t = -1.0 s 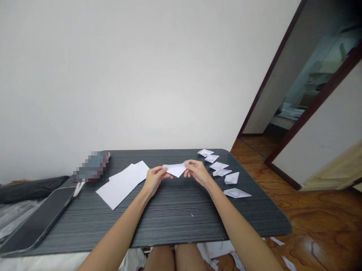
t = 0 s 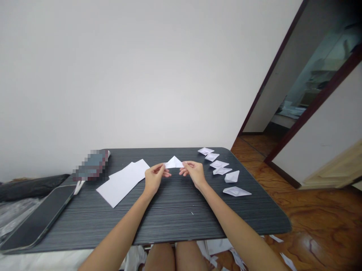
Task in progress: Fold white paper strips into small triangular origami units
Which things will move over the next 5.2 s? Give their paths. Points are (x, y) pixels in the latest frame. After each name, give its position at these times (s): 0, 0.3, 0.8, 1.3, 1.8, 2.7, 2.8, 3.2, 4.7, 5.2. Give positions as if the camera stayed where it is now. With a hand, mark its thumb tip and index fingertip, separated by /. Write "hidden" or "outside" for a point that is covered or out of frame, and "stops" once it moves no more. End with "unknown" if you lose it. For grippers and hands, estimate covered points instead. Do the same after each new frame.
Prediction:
white folded paper boat: (174, 163) (175, 161) (175, 164) (175, 168) (175, 172) (177, 164) (177, 164) (176, 170) stops
left hand: (167, 165)/(167, 164) (166, 165)/(167, 163) (168, 168)/(167, 163) (168, 172)/(167, 173) (177, 178)/(177, 163) (176, 172)/(176, 159) (175, 171)/(175, 158) (173, 169)/(174, 160) (176, 168)/(179, 168) (177, 169)/(178, 168)
right hand: (183, 162)/(182, 164) (184, 161)/(185, 162) (183, 164)/(183, 162) (182, 168)/(184, 170) (183, 168)/(182, 170) (177, 169)/(171, 162) (177, 169)/(171, 163) (182, 168)/(174, 160) (182, 172)/(172, 166) (181, 166)/(173, 164)

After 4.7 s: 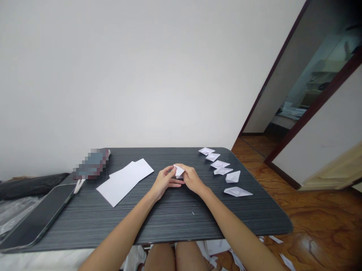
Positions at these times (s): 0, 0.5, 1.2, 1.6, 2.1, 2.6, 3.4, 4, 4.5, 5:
white folded paper boat: (179, 171) (177, 172) (180, 174) (177, 179) (177, 180) (177, 176) stops
left hand: (177, 168)/(179, 168) (178, 169)/(179, 167) (181, 175)/(183, 169) (179, 172)/(181, 175) (177, 170)/(177, 178) (183, 178)/(182, 174) (179, 181)/(180, 177) (175, 176)/(177, 179) (173, 175)/(172, 178) (171, 175)/(173, 172)
right hand: (183, 172)/(173, 166) (182, 166)/(174, 164) (183, 168)/(180, 168) (180, 173)/(179, 173) (180, 176)/(179, 175) (180, 174)/(181, 175) (183, 173)/(185, 179) (184, 176)/(183, 177) (183, 175)/(185, 177) (187, 175)/(184, 172)

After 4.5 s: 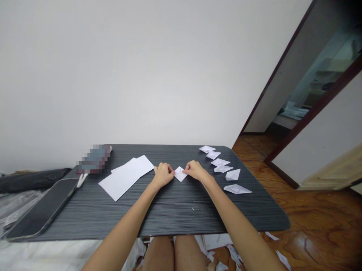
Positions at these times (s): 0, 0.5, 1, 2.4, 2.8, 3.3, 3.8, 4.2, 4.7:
left hand: (173, 171)/(172, 174) (172, 172)/(173, 169) (177, 173)/(177, 168) (175, 172)/(179, 173) (176, 174)/(179, 172) (177, 173)/(176, 177) (173, 172)/(174, 174) (173, 175)/(169, 170) (171, 177)/(179, 170)
right hand: (184, 172)/(185, 173) (187, 172)/(184, 169) (182, 173)/(180, 171) (183, 172)/(180, 174) (184, 174)/(183, 172) (184, 174)/(183, 176) (182, 173)/(183, 174) (182, 175)/(183, 171) (185, 175)/(180, 168)

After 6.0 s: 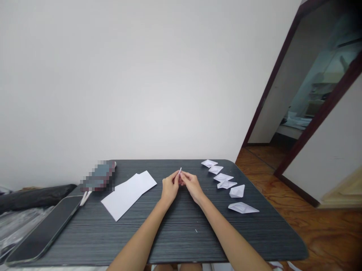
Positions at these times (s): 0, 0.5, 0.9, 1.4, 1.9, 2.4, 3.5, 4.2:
white folded paper boat: (180, 172) (182, 176) (183, 175) (181, 176) (180, 174) (183, 180) (184, 180) (181, 183)
left hand: (180, 176)/(182, 171) (181, 176)/(180, 168) (184, 181)/(185, 170) (179, 175)/(180, 170) (182, 177)/(179, 168) (182, 177)/(183, 177) (183, 177)/(184, 188) (180, 178)/(181, 179)
right hand: (180, 174)/(177, 172) (183, 175)/(177, 173) (184, 177)/(178, 172) (186, 176)/(179, 170) (182, 175)/(182, 167) (183, 175)/(182, 176) (184, 173)/(184, 181) (183, 178)/(181, 183)

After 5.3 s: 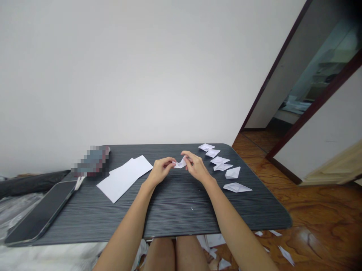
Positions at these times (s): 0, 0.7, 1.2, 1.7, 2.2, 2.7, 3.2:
left hand: (175, 164)/(177, 163) (176, 167)/(173, 167) (176, 164)/(173, 157) (178, 167)/(179, 159) (178, 168)/(179, 167) (178, 166)/(176, 155) (176, 163)/(176, 156)
right hand: (186, 159)/(180, 157) (184, 166)/(183, 167) (183, 163)/(186, 161) (180, 167)/(178, 166) (183, 167)/(183, 168) (181, 167)/(180, 159) (182, 162)/(180, 161)

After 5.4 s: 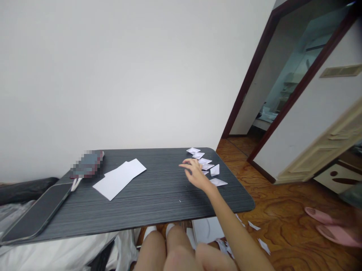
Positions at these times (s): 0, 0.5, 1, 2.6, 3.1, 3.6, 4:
white paper strip: (127, 170) (138, 164) (149, 159) (164, 156) (168, 167) stops

